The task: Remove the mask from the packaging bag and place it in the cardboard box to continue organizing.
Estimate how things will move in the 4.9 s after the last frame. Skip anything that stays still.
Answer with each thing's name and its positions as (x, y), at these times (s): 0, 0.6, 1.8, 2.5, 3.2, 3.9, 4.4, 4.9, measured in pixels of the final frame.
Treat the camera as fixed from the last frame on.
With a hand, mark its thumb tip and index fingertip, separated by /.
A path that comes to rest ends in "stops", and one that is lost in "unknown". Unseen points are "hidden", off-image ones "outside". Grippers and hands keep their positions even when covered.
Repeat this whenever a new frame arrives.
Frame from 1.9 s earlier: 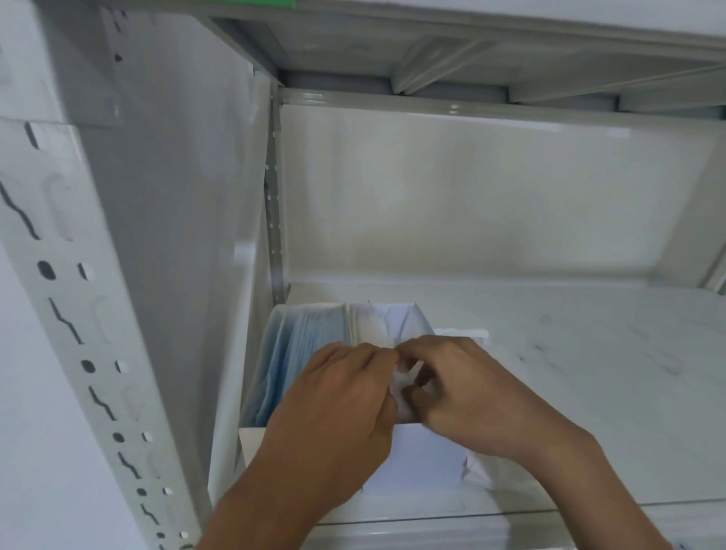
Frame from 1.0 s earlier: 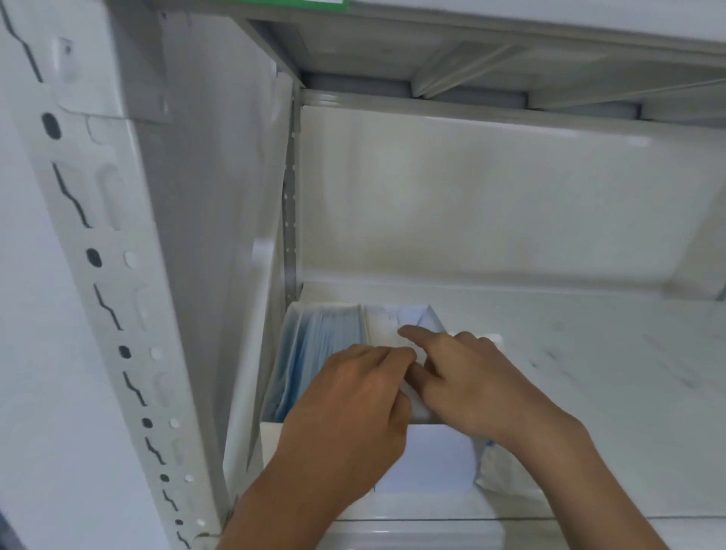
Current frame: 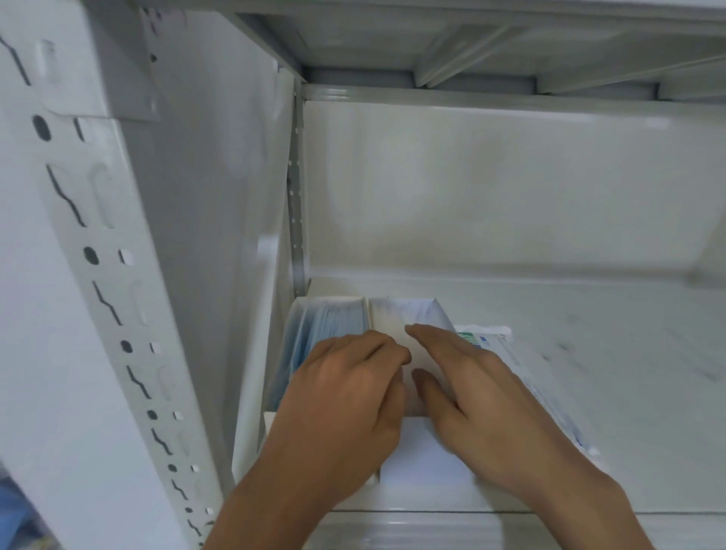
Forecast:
stack of blue masks: (324, 329) (323, 336) (333, 330) (315, 328) (312, 314) (310, 335) (304, 328) (315, 337)
left hand: (387, 376)/(404, 376) (339, 375)/(337, 396) (354, 358)/(345, 359) (338, 363)/(351, 375) (348, 344)/(359, 348) (325, 376)/(335, 378) (304, 391)/(335, 355) (312, 397)/(322, 384)
right hand: (421, 371)/(400, 326) (360, 401)/(352, 400) (366, 398)/(353, 374) (345, 407)/(347, 431) (363, 415)/(336, 415) (348, 393)/(349, 411) (339, 364)/(357, 384) (338, 364)/(327, 324)

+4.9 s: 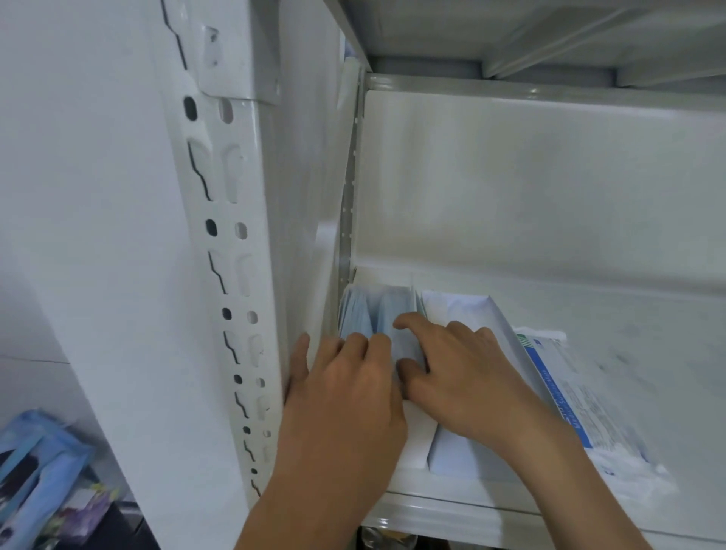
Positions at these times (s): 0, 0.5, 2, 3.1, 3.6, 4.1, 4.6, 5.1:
stack of white masks: (454, 315) (454, 315) (454, 315) (454, 315) (454, 315) (454, 315) (490, 342) (486, 341)
left hand: (376, 380)/(382, 369) (374, 380)/(391, 323) (378, 370)/(389, 322) (377, 378)/(387, 366) (377, 375)/(389, 363) (414, 389)/(411, 388) (467, 377)/(467, 384) (459, 371)/(463, 383)
right hand: (398, 351)/(387, 312) (386, 361)/(379, 318) (388, 339)/(383, 336) (400, 362)/(388, 376) (405, 357)/(391, 367) (509, 373)/(494, 393) (483, 364)/(474, 350) (470, 359)/(450, 323)

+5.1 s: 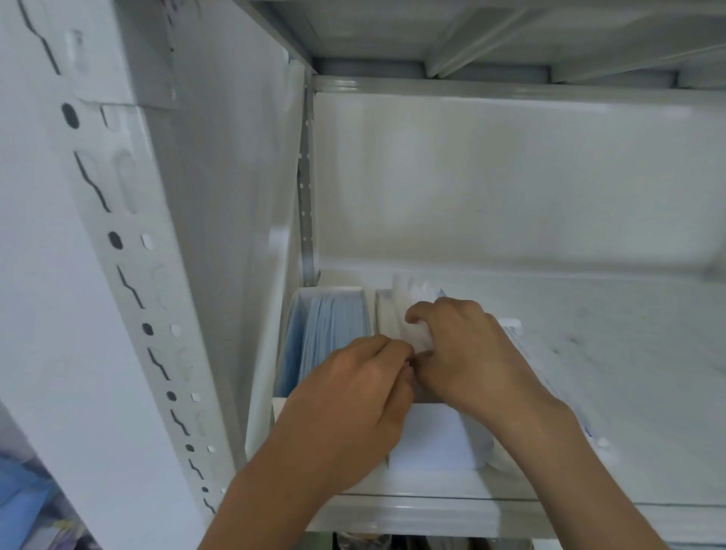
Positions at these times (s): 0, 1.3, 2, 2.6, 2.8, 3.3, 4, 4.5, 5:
stack of white masks: (413, 336) (402, 335) (398, 334) (419, 340) (432, 342) (440, 349) (430, 333) (420, 331) (435, 340)
left hand: (405, 367)/(412, 378) (403, 363)/(402, 389) (412, 366)/(417, 383) (414, 369)/(438, 346) (425, 369)/(452, 340) (409, 360)/(423, 350) (427, 374)/(436, 363) (435, 373)/(439, 366) (440, 375)/(437, 362)
right hand: (421, 353)/(403, 320) (407, 362)/(407, 330) (421, 366)/(419, 339) (452, 349)/(418, 322) (475, 356)/(450, 342) (461, 370)/(435, 324) (458, 360)/(434, 328) (451, 379)/(438, 330) (456, 358)/(443, 329)

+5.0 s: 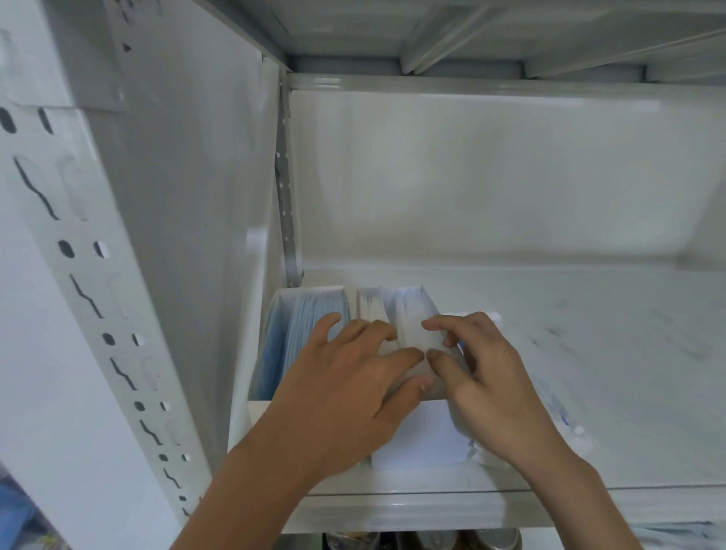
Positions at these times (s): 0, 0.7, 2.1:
stack of white masks: (411, 338) (403, 351) (403, 351)
left hand: (416, 372)/(415, 359) (348, 431)/(362, 377) (378, 424)/(381, 389)
right hand: (434, 355)/(421, 326) (396, 436)/(435, 340) (482, 399)/(494, 358)

